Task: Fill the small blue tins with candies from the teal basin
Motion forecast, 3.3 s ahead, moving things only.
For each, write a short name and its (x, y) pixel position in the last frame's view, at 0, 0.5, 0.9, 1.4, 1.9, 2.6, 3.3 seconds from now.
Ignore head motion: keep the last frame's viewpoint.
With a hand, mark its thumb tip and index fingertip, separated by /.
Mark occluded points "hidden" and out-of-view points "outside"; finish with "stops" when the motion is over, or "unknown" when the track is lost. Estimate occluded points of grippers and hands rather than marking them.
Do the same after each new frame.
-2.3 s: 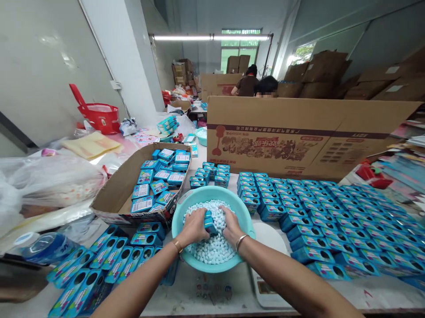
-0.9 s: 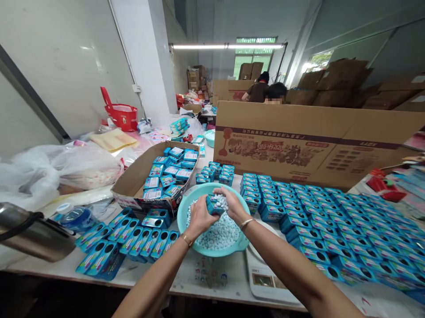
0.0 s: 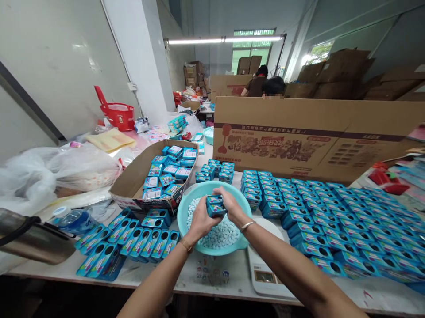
pair of small blue tins: (216, 206) (210, 213) (197, 222) (201, 215) (213, 211) (217, 214) hidden
left hand: (220, 217)/(212, 200) (220, 226)/(206, 206) (208, 239)/(194, 214) (210, 229)/(196, 209) (218, 224)/(208, 203) (228, 232)/(213, 206) unknown
right hand: (220, 184)/(214, 192) (222, 188)/(211, 195) (213, 213)/(211, 208) (217, 209)/(218, 213) (226, 187)/(227, 187) (225, 194)/(217, 192) (226, 211)/(225, 211)

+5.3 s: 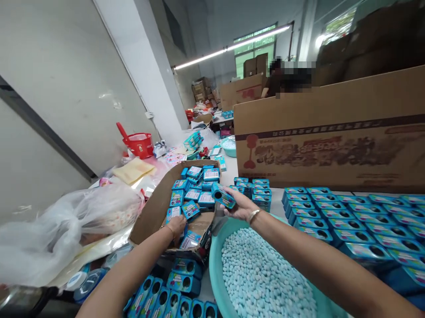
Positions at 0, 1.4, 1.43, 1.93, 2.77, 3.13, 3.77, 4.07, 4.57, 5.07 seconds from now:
small blue tin: (223, 196) outside outside outside (255, 257) (253, 257) (256, 243) (252, 248) (257, 253) (256, 251)
small blue tin: (174, 216) outside outside outside (254, 269) (255, 270) (254, 255) (252, 260) (261, 266) (260, 266)
left hand: (180, 250)/(188, 229) outside/(274, 308) outside/(271, 304) outside/(243, 261) (249, 280)/(244, 239) (260, 278)/(258, 254) (265, 266)/(245, 239) (266, 271)/(242, 240) (274, 273)/(246, 244) (278, 278)/(248, 246)
right hand: (225, 188)/(224, 196) (351, 308)/outside (347, 312)/outside outside/(292, 297) (244, 240)/(244, 240) unknown

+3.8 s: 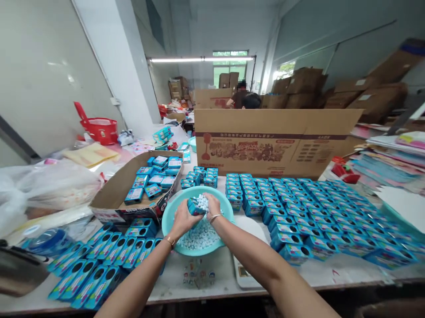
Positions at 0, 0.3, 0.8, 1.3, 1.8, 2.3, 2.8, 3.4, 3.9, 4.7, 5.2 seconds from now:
small blue tin: (197, 203) (194, 204) (196, 206) (195, 204) (195, 206) (195, 217) (194, 205) (195, 205) (194, 204) (187, 212) (183, 216)
small blue tin: (195, 210) (192, 211) (197, 213) (195, 212) (196, 214) (196, 227) (194, 212) (195, 212) (195, 211) (188, 222) (183, 229)
left hand: (200, 215)/(191, 202) (200, 216)/(188, 201) (204, 215)/(190, 203) (204, 215)/(191, 203) (200, 219)/(190, 203) (192, 234)/(196, 216) (197, 217)/(188, 201) (200, 216)/(190, 201) (200, 216)/(189, 201) (196, 228)/(185, 209) (191, 232)/(179, 213)

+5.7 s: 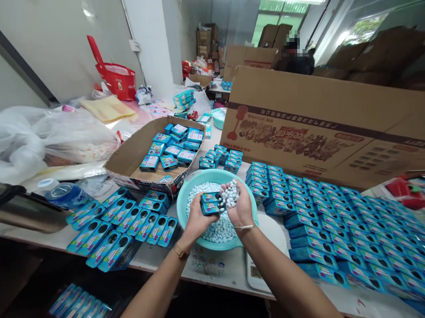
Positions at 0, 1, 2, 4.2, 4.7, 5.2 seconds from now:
small blue tin: (211, 198) (212, 200) (210, 215) hidden hidden hidden
small blue tin: (212, 208) (212, 212) (209, 230) hidden hidden hidden
left hand: (217, 217)/(206, 194) (222, 222)/(210, 195) (217, 249)/(206, 207) (154, 158)/(149, 152) (179, 166)/(169, 150) unknown
right hand: (235, 179)/(235, 181) (233, 190)/(223, 178) (229, 211)/(225, 192) (220, 209)/(214, 199) (219, 211)/(213, 201) (217, 211)/(212, 203)

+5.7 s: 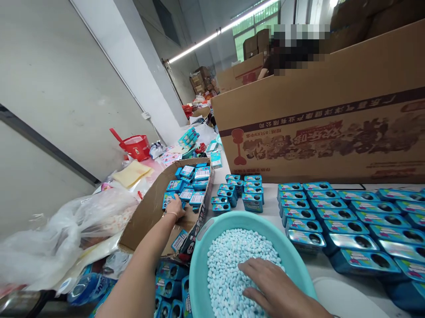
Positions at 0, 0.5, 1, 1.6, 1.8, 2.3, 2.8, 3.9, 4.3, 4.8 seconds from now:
pair of small blue tins: (174, 205) (170, 210) outside (202, 250) (204, 248) (235, 277) (239, 262) (239, 253) (231, 255) (230, 263)
left hand: (186, 212)/(177, 197) (168, 201)/(176, 206) outside/(225, 255) (205, 250)/(192, 221) (210, 248)/(199, 222) (228, 300)/(240, 261) (243, 278)/(238, 250) (247, 274)/(231, 242) (241, 274)/(227, 242) (227, 279)/(227, 253)
right hand: (247, 287)/(235, 272) (228, 279)/(230, 235) outside/(243, 311) (209, 265)/(212, 243) (214, 309)/(211, 280) (255, 293)/(253, 260) (253, 241)/(250, 241) (246, 218)/(231, 234) (246, 221)/(232, 220) (235, 248)/(235, 251)

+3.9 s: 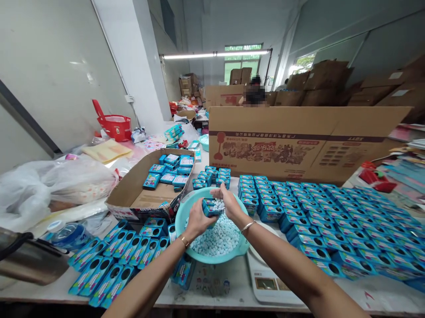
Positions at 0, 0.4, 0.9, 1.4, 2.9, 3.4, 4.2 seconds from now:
pair of small blue tins: (212, 208) (208, 208) (204, 219) (210, 214) (213, 207) (214, 208) (211, 243)
left hand: (216, 219)/(208, 202) (213, 217)/(206, 201) (200, 227)/(202, 213) (209, 224)/(206, 206) (219, 218)/(211, 201) (220, 221)/(212, 201) (220, 263)/(210, 225)
right hand: (222, 181)/(211, 194) (221, 185)/(211, 189) (207, 212)/(207, 215) (215, 196)/(213, 199) (219, 186)/(214, 191) (220, 187)/(215, 194) (242, 207)/(235, 209)

